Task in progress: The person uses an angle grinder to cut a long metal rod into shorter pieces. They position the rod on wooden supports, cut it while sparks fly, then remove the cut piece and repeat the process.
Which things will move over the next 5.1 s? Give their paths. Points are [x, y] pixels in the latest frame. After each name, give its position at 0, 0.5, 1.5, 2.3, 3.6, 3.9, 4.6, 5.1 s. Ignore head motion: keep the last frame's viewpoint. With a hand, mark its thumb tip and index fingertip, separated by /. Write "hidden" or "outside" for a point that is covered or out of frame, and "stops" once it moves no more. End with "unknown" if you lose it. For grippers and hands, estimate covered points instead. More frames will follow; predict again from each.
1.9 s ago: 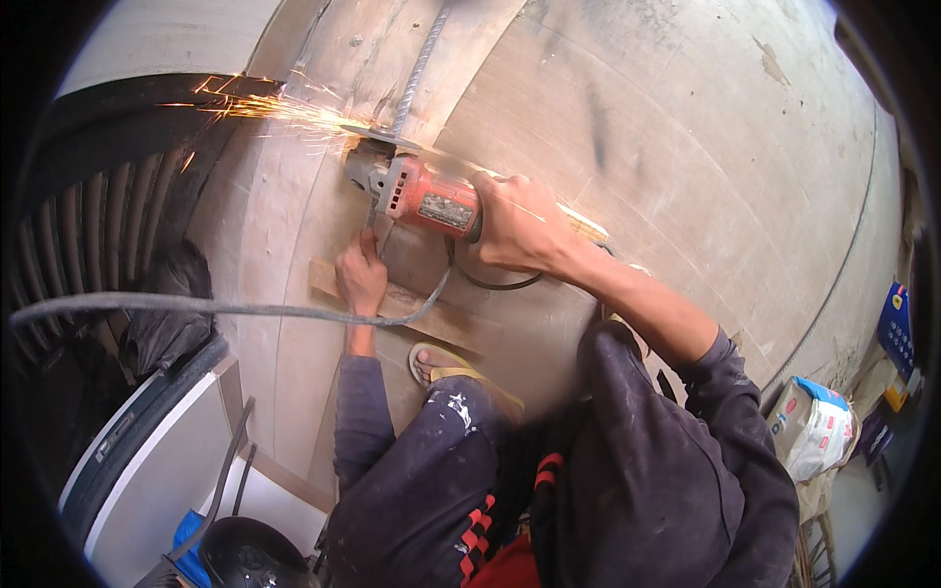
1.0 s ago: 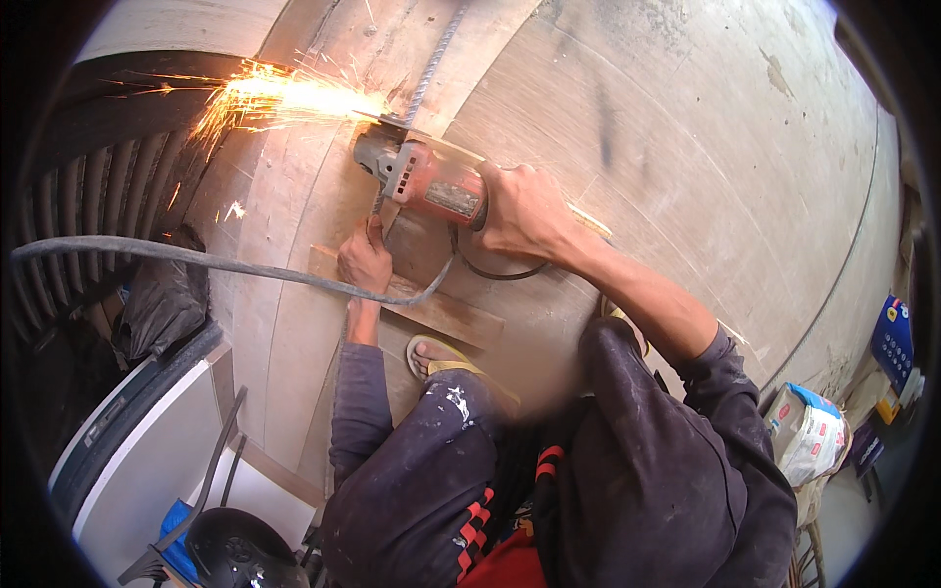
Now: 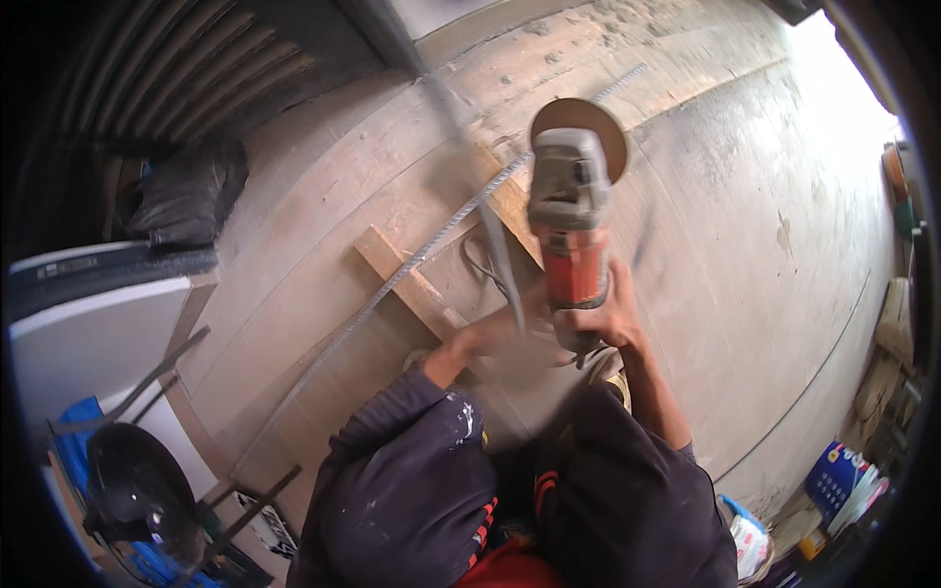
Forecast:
red angle grinder: [573, 243] [613, 227] [604, 245] [304, 177] [378, 154] stops
left hand: [561, 341]/[573, 294] [610, 333]/[579, 270] [581, 368]/[577, 295] [316, 235]/[296, 213] [357, 209]/[356, 151] [361, 215]/[357, 157] [296, 142]/[311, 134] [384, 275]/[373, 255]
right hand: [559, 314]/[564, 264] [675, 235]/[613, 217] [639, 245]/[572, 234] [569, 312]/[568, 305] [514, 256]/[520, 247] [524, 272]/[529, 264] [533, 277]/[538, 269] [576, 327]/[580, 315]

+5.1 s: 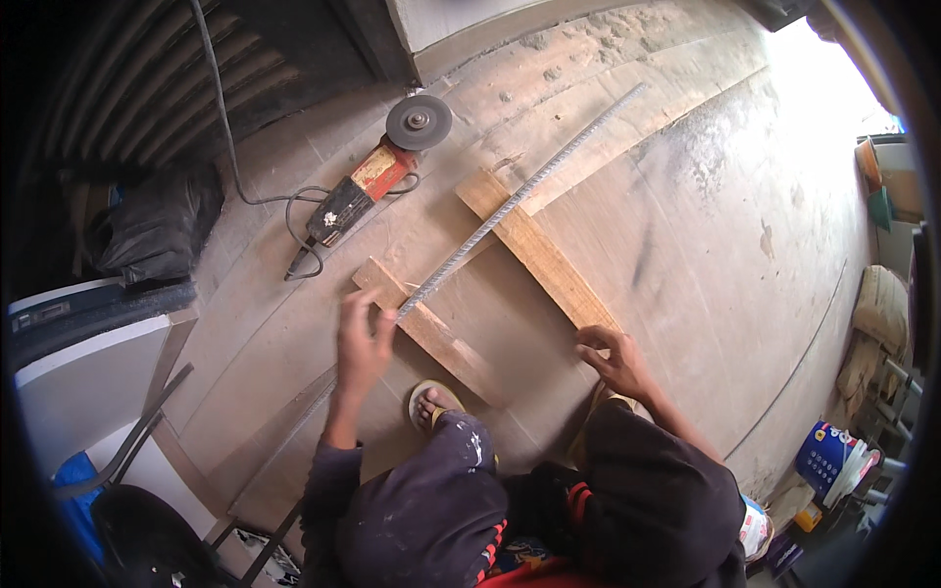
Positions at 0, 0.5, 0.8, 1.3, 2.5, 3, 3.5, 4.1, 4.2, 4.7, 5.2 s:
long ribbed metal rod: [422, 293] [454, 252] [495, 290] [489, 284] [491, 287] [489, 291] [489, 297] [501, 295] [491, 294] [486, 295] [429, 336]
short ribbed metal rod piece: hidden hidden hidden hidden hidden hidden hidden hidden hidden [593, 169] [630, 282]
left hand: [383, 308]/[368, 286] [446, 265]/[440, 260] [478, 300]/[466, 311] [474, 291]/[460, 309] [485, 297]/[461, 315] [487, 302]/[464, 316] [494, 305]/[475, 309] [501, 306]/[477, 320] [495, 300]/[473, 313] [489, 298]/[467, 310] [483, 293]/[460, 308]
right hand: [583, 347]/[583, 333] [666, 264]/[666, 245] [675, 207]/[662, 213] [661, 142]/[646, 154] [600, 148]/[638, 116] [680, 181]/[683, 163] [628, 132]/[622, 142] [673, 142]/[669, 144] [676, 149]/[689, 146] [599, 167]/[592, 142] [641, 290]/[652, 290]

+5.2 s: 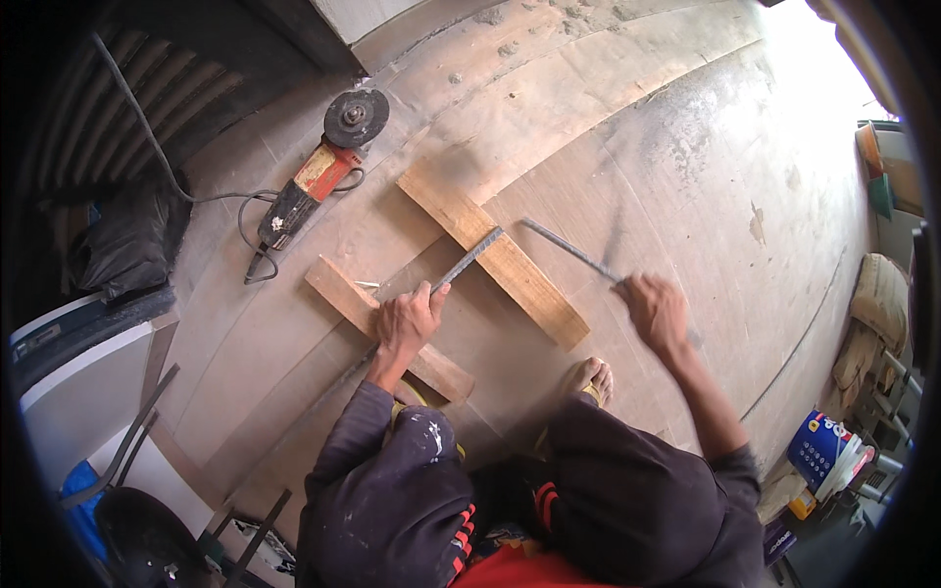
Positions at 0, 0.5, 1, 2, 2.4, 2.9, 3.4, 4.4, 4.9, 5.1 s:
long ribbed metal rod: [391, 332] [433, 275] [429, 254] [347, 377] [369, 369] [357, 362] [386, 340] [407, 307] [410, 299] [400, 300]
short ribbed metal rod piece: [606, 273] [651, 368] [584, 538] hidden hidden hidden hidden hidden hidden hidden
larger yellowish wooden block: [497, 257] [497, 257] [497, 257] [497, 257] [497, 257] [497, 257] [502, 235] [510, 239] [505, 229] [504, 222]
left hand: [447, 286]/[426, 301] [436, 294]/[418, 285] [453, 286]/[436, 265] [347, 386]/[334, 387] [360, 386]/[344, 378] [350, 387]/[333, 374] [322, 405]/[319, 402] [348, 365]/[341, 366] [354, 352]/[349, 353] [354, 350]/[346, 348]
right hand: [618, 283]/[631, 282] [651, 394]/[651, 390] [557, 564]/[559, 570] [607, 398]/[613, 386] [603, 377]/[607, 362] [560, 344]/[561, 328] [539, 313]/[555, 268] [546, 297]/[551, 266] [535, 306]/[552, 266] [533, 304]/[553, 265]

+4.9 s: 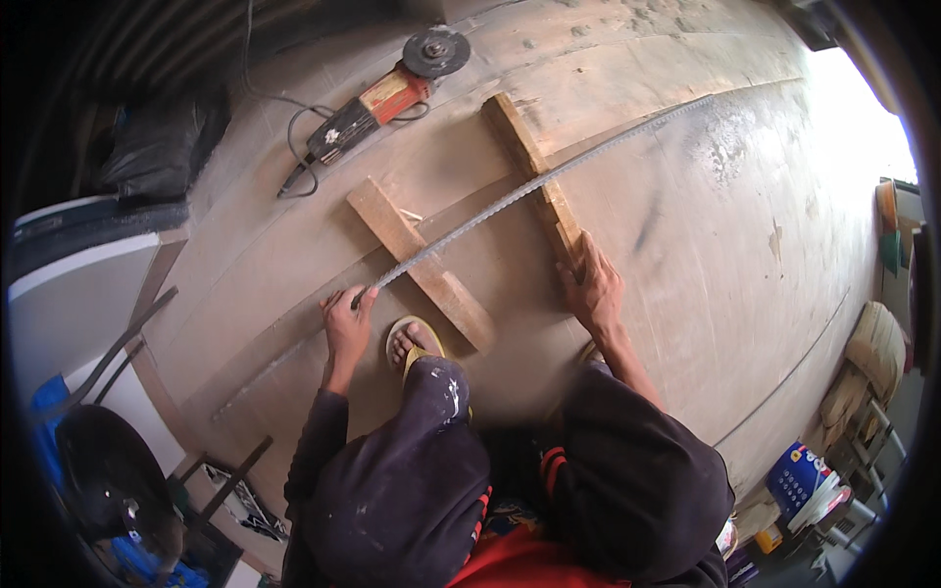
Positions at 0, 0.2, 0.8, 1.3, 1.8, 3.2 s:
long ribbed metal rod: [438, 245] [428, 245] [434, 240] [443, 241] [446, 236] [450, 224]
left hand: [372, 290]/[364, 292] [373, 287]/[363, 286] [370, 293]/[357, 295] [381, 288]/[367, 294] [384, 286]/[373, 291] [385, 278]/[377, 277]
right hand: [562, 270]/[584, 234] [561, 267]/[586, 232] [506, 316]/[513, 280] [467, 344]/[475, 299] [463, 344]/[473, 304] [596, 276]/[615, 258]

